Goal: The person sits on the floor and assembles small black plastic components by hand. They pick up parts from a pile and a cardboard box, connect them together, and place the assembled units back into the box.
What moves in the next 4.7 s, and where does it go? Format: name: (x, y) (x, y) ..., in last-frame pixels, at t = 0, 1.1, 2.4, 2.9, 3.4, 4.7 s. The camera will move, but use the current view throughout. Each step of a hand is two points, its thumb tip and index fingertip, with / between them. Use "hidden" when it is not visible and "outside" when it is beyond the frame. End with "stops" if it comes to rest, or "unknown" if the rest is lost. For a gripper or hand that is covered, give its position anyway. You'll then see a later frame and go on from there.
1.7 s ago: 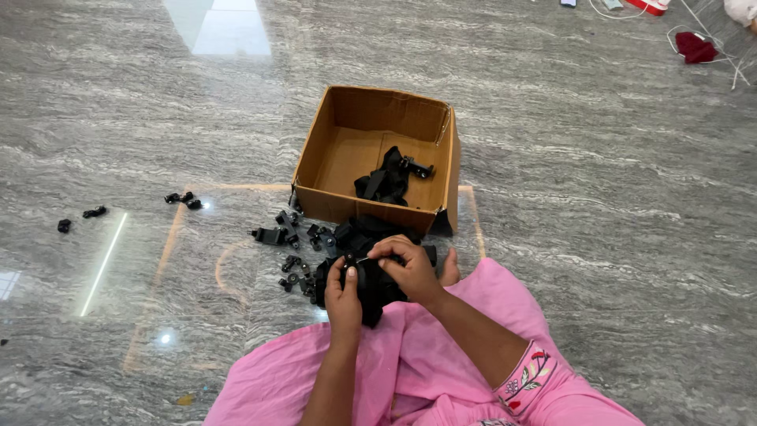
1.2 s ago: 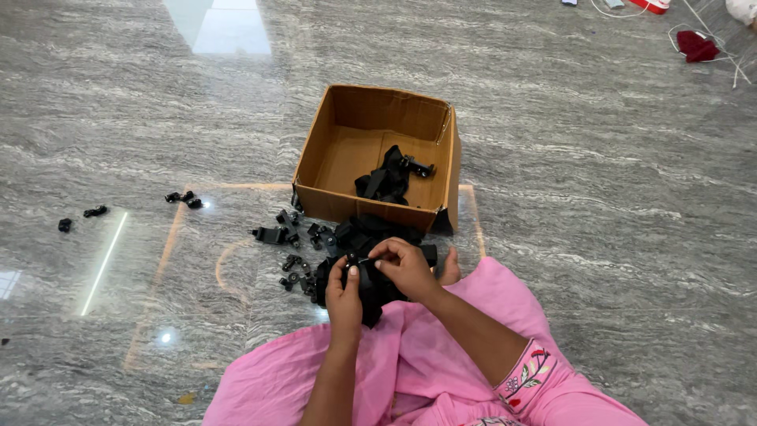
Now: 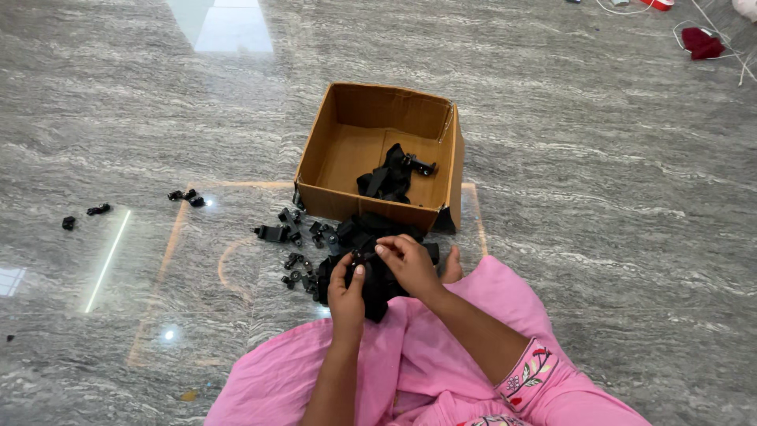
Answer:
right hand: (380, 249)/(380, 246) (379, 256)/(377, 255) (379, 255)/(377, 249) (379, 266)/(375, 258) (379, 256)/(374, 253) (383, 264)/(377, 254)

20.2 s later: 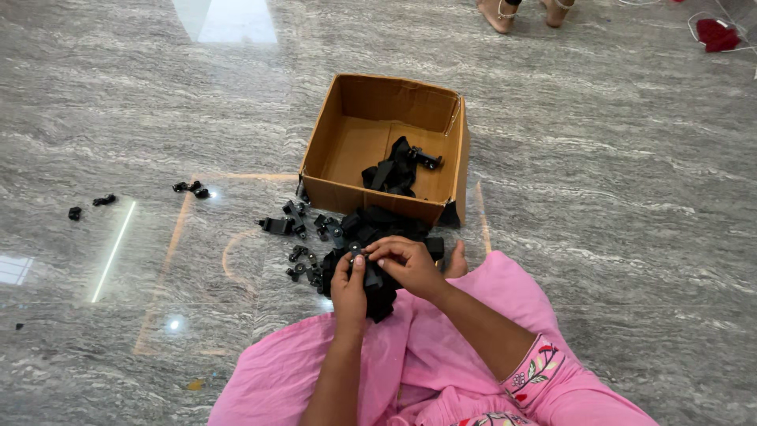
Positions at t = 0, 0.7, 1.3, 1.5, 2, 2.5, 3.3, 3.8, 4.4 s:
right hand: (381, 261)/(373, 256) (383, 251)/(379, 247) (387, 248)/(382, 243) (384, 244)/(379, 244) (382, 256)/(378, 249) (380, 254)/(375, 252) (381, 259)/(377, 254) (382, 247)/(378, 253) (381, 250)/(381, 253)

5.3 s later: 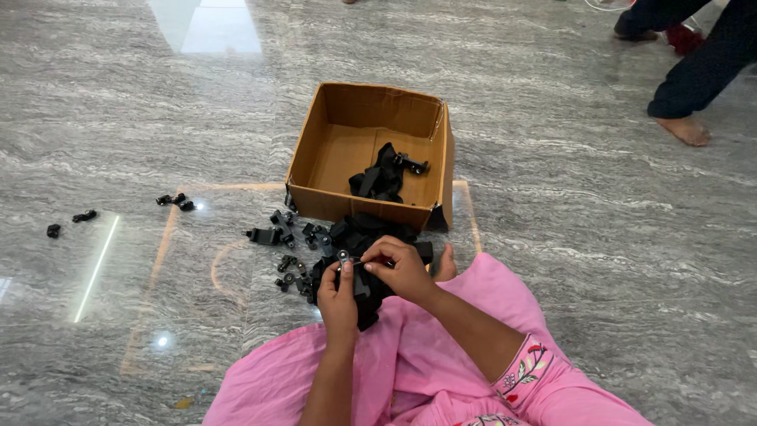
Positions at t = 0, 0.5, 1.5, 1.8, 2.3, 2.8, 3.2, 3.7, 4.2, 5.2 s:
right hand: (367, 267)/(365, 260) (369, 256)/(367, 261) (371, 252)/(372, 253) (370, 262)/(370, 254) (370, 256)/(369, 258) (371, 253)/(367, 254) (376, 252)/(372, 251) (367, 264)/(368, 256) (371, 255)/(366, 256) (372, 262)/(369, 257)

